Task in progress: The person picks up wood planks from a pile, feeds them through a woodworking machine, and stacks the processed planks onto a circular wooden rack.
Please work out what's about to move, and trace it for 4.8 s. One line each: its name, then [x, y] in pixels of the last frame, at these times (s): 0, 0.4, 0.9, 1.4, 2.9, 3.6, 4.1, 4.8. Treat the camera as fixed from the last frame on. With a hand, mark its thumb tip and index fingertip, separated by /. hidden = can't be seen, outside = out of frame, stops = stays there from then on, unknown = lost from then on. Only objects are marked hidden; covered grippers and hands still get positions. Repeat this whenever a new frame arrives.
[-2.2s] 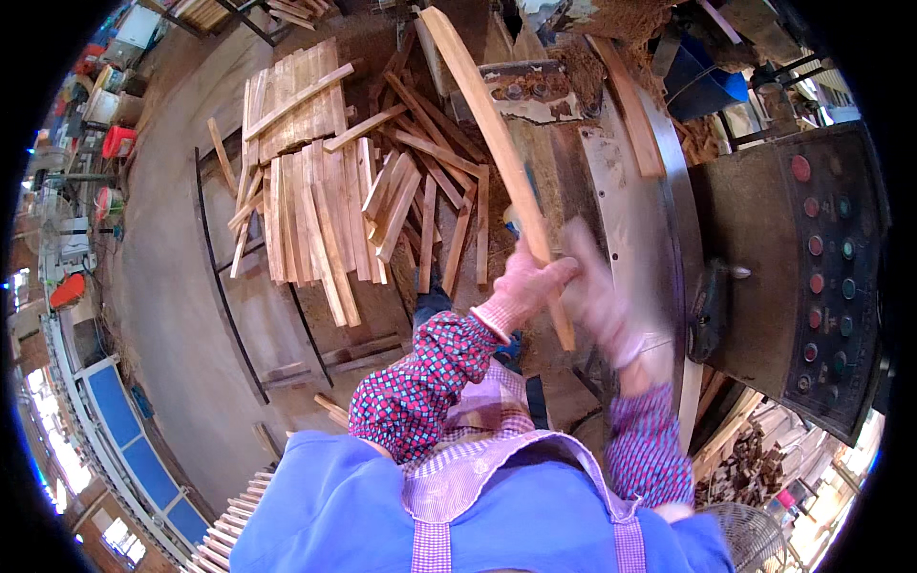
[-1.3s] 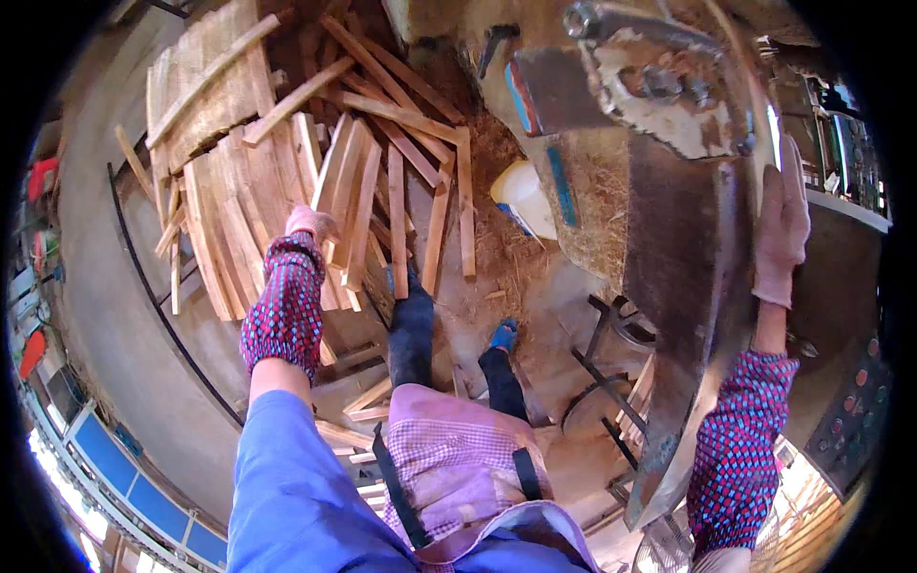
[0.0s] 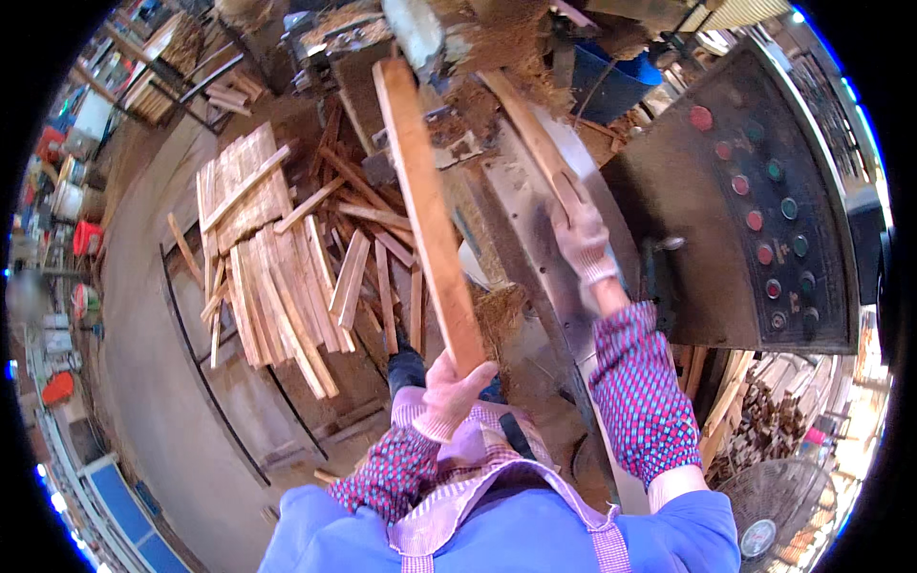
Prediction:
wood plank: [533, 136] [517, 99] hidden hidden hidden hidden hidden hidden
wood plank: [427, 215] [580, 284] [545, 133] hidden hidden hidden hidden hidden
wood plank: [345, 272] [345, 272] [351, 264] [361, 288] [587, 275] [435, 192] hidden hidden
wood plank: [357, 282] [357, 282] [360, 267] [373, 288] [508, 96] hidden hidden hidden
bundle of wood planks: hidden hidden hidden hidden hidden [379, 281] [389, 298] [397, 291]
left hand: [497, 364]/[485, 348] [473, 377]/[455, 334] [347, 309]/[337, 292] [392, 359]/[381, 349] [523, 430]/[508, 389] [401, 323]/[379, 320] [387, 304]/[374, 311] [402, 306]/[413, 302]
right hand: [558, 220]/[560, 189] [591, 397]/[611, 364] [574, 175]/[573, 150] [428, 325]/[421, 315] [593, 374]/[611, 341] [430, 240]/[434, 210] [402, 293]/[405, 291] [413, 294]/[414, 298]

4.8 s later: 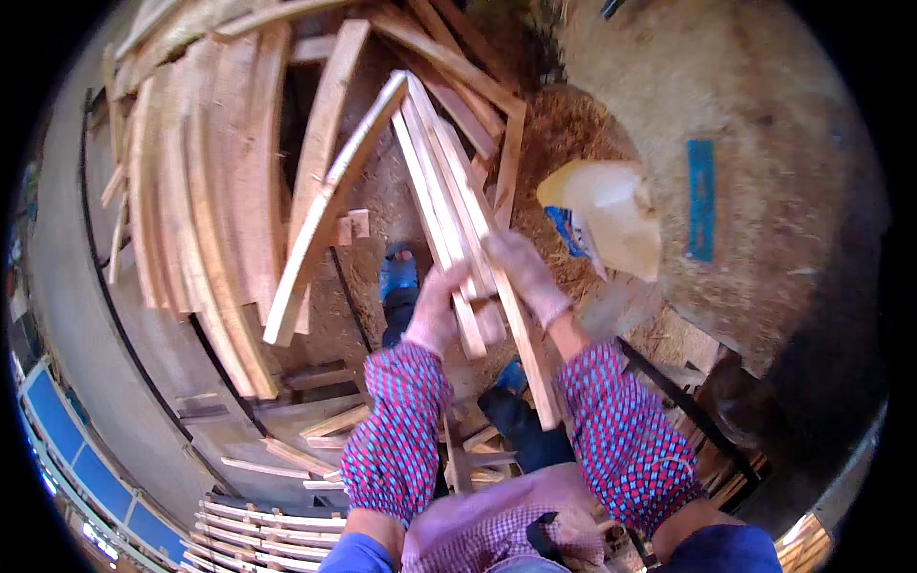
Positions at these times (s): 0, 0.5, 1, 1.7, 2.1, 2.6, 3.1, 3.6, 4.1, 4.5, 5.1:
bundle of wood planks: [456, 229] [650, 565] hidden hidden hidden hidden hidden [848, 444] hidden hidden hidden
wood plank: hidden hidden hidden hidden hidden hidden hidden hidden [839, 476] [807, 400] [782, 349]
wood plank: hidden hidden hidden hidden hidden hidden hidden hidden hidden [823, 372] [828, 351]
left hand: [456, 264]/[475, 254] outside/[601, 533] unknown
right hand: [485, 243]/[474, 244] outside/[669, 507] [776, 561]/[817, 528] unknown

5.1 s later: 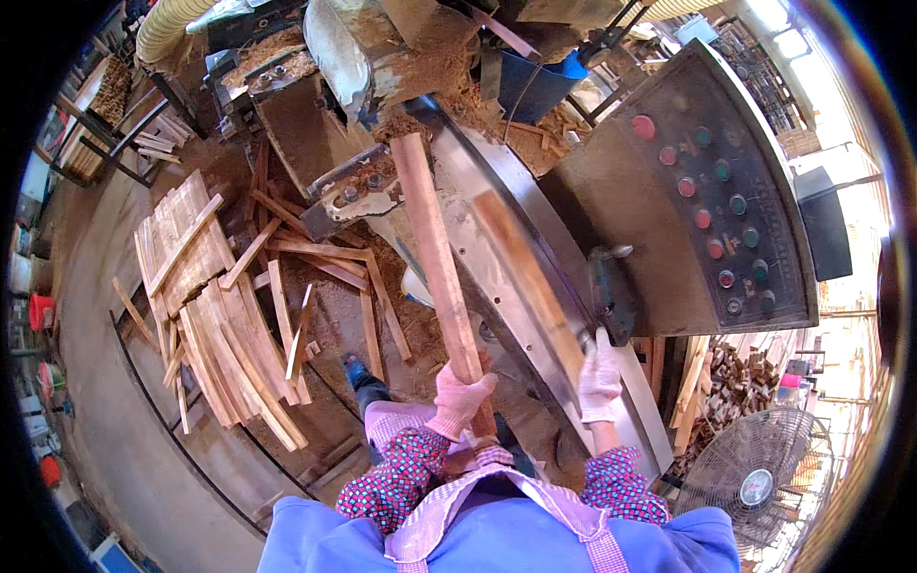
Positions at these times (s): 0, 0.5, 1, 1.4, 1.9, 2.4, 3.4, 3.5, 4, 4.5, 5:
wood plank: [530, 279] [506, 202] [463, 137] hidden hidden hidden hidden hidden hidden hidden hidden
wood plank: [441, 279] [412, 273] [422, 263] [549, 304] [474, 141] hidden hidden hidden hidden hidden hidden
wood plank: [299, 331] [299, 331] [299, 331] [299, 331] [299, 331] [305, 316] [543, 322] [555, 308] [470, 152] [441, 102] hidden
wood plank: [282, 315] [282, 315] [282, 315] [282, 315] [282, 315] [284, 303] [390, 360] [399, 366] [343, 351] [540, 307] [517, 154]
left hand: [493, 376]/[483, 350] [473, 377]/[458, 353] [465, 354]/[453, 338] [538, 403]/[531, 373] [374, 378]/[347, 358] [309, 351]/[287, 342] [439, 374]/[417, 359] [448, 379]/[423, 363] [404, 358]/[377, 342] [368, 374]/[338, 363] [245, 279]/[231, 272]
right hand: [590, 358]/[600, 342] [551, 285]/[557, 256] [480, 164]/[478, 141] [567, 417]/[581, 380] [511, 189]/[504, 165] [385, 381]/[375, 368] [596, 442]/[603, 419] [595, 423]/[605, 399] [488, 246]/[492, 207] [584, 423]/[596, 393] [539, 181]/[545, 157]

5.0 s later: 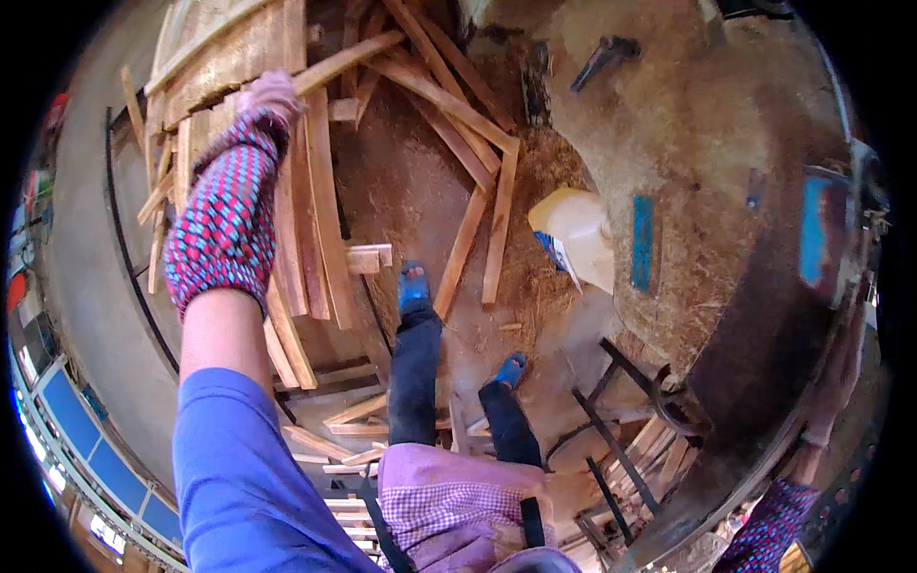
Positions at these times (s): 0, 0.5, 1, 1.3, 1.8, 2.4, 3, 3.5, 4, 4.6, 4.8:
wood plank: [341, 62] [325, 186] [384, 269] hidden [807, 514] hidden hidden hidden hidden hidden hidden
wood plank: [325, 208] [325, 205] [378, 261] [454, 412] [706, 432] [771, 387] [817, 237] hidden hidden hidden hidden
bundle of wood planks: hidden hidden hidden hidden [449, 116] [449, 116] [449, 116] [449, 116] [450, 114] [442, 146] [454, 168]
left hand: [300, 102]/[281, 83] [360, 310]/[310, 292] [402, 331]/[381, 302] [584, 566]/[565, 513] [659, 567]/[679, 514] [696, 540]/[704, 487] [571, 466]/[568, 431] [463, 312]/[443, 300] [461, 148]/[430, 153] [453, 160]/[456, 161] [474, 213]/[475, 198]
right hand: [848, 334]/[857, 306] [649, 427]/[665, 385] [568, 457]/[569, 426] [561, 571]/[589, 525] [693, 498]/[719, 481] outside/[732, 522] [804, 360]/[830, 330] [541, 345]/[557, 314] [484, 124]/[507, 109] [452, 152]/[458, 158] [487, 209]/[486, 210]

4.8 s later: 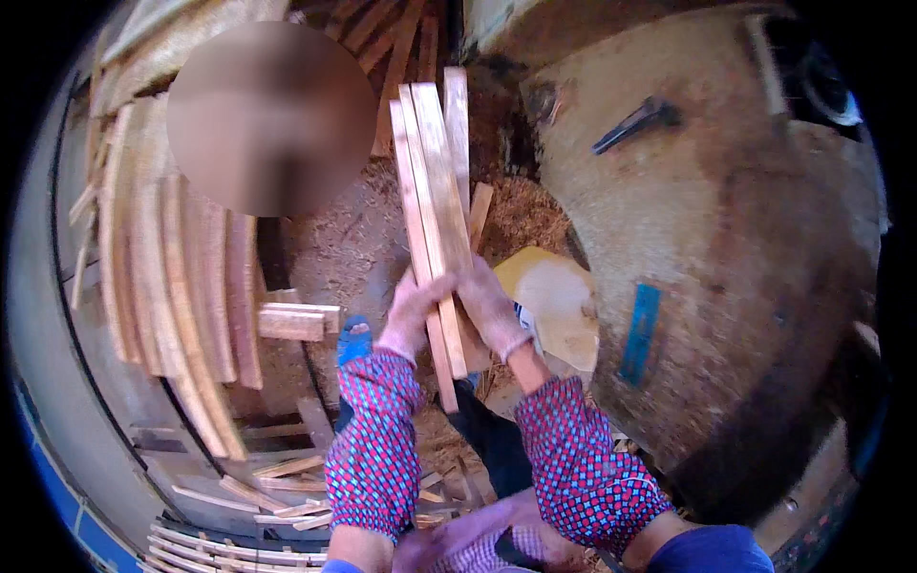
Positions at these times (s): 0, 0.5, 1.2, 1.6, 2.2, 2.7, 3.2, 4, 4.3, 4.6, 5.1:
bundle of wood planks: [434, 222] outside hidden outside [772, 551] [776, 561] hidden hidden hidden hidden hidden
wood plank: hidden hidden hidden [767, 507] [874, 379] hidden hidden hidden hidden hidden hidden
wood plank: hidden hidden hidden hidden hidden [792, 453] [866, 353] hidden hidden hidden hidden
wood plank: hidden hidden hidden hidden hidden hidden hidden [757, 498] [777, 484] [757, 449] [875, 361]
left hand: [447, 276]/[445, 256] outside/[505, 550] [726, 555]/[719, 518] outside/[697, 533] [692, 552]/[680, 522] [706, 561]/[690, 531] [726, 535]/[717, 503] [737, 533]/[735, 495] [720, 542]/[723, 504] [632, 566]/[617, 528] [524, 502]/[501, 470]
right hand: [457, 269]/[453, 268] outside/[540, 539] [709, 570]/[750, 520] [665, 567]/[687, 547] [705, 571]/[745, 521] [711, 523]/[738, 503] outside/[739, 546] [806, 400]/[825, 374] outside/[722, 560] [691, 542]/[716, 525] [849, 400]/[866, 365]

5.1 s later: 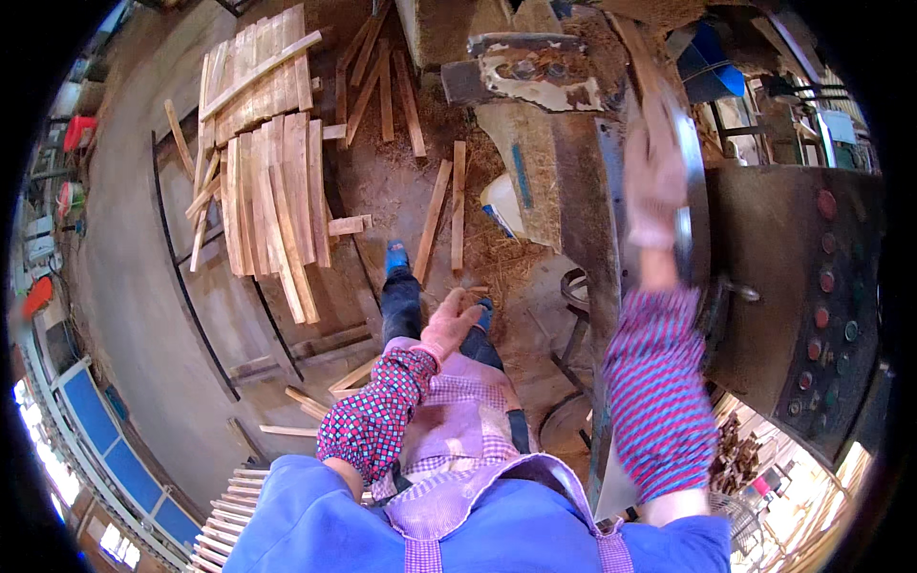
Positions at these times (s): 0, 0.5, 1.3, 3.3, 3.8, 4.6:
wood plank: [431, 221] [431, 210] [432, 267] hidden hidden hidden
wood plank: [458, 205] [458, 205] [480, 244] hidden hidden hidden
left hand: [474, 309]/[463, 292] [433, 266]/[421, 262] [476, 297]/[477, 299] [455, 394]/[437, 373] [454, 465]/[446, 451] [504, 453]/[518, 444]
right hand: [636, 126]/[641, 96] [460, 261]/[469, 259] [502, 294]/[501, 294] [676, 241]/[697, 219] [466, 323]/[439, 299] [413, 450]/[402, 429]

